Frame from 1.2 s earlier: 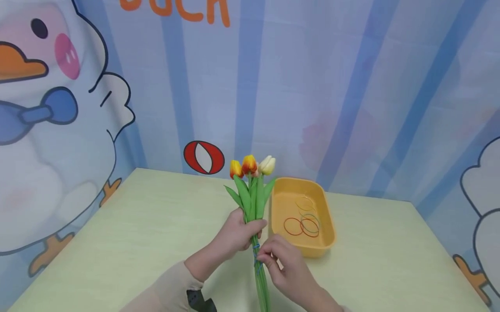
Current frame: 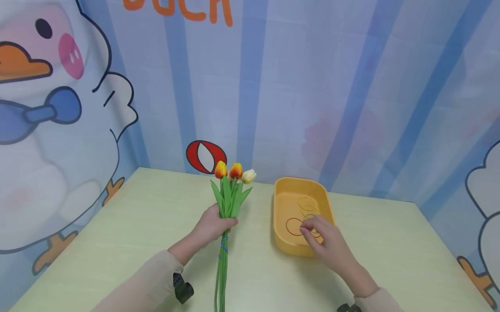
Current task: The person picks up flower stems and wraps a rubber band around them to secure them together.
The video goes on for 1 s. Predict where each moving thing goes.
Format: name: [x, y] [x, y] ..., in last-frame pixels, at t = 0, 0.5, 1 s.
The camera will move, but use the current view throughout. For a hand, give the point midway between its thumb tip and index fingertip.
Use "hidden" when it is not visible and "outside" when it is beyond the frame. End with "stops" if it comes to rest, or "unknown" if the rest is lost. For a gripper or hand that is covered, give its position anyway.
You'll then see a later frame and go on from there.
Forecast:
right hand: [296, 225] [297, 229] [292, 238]

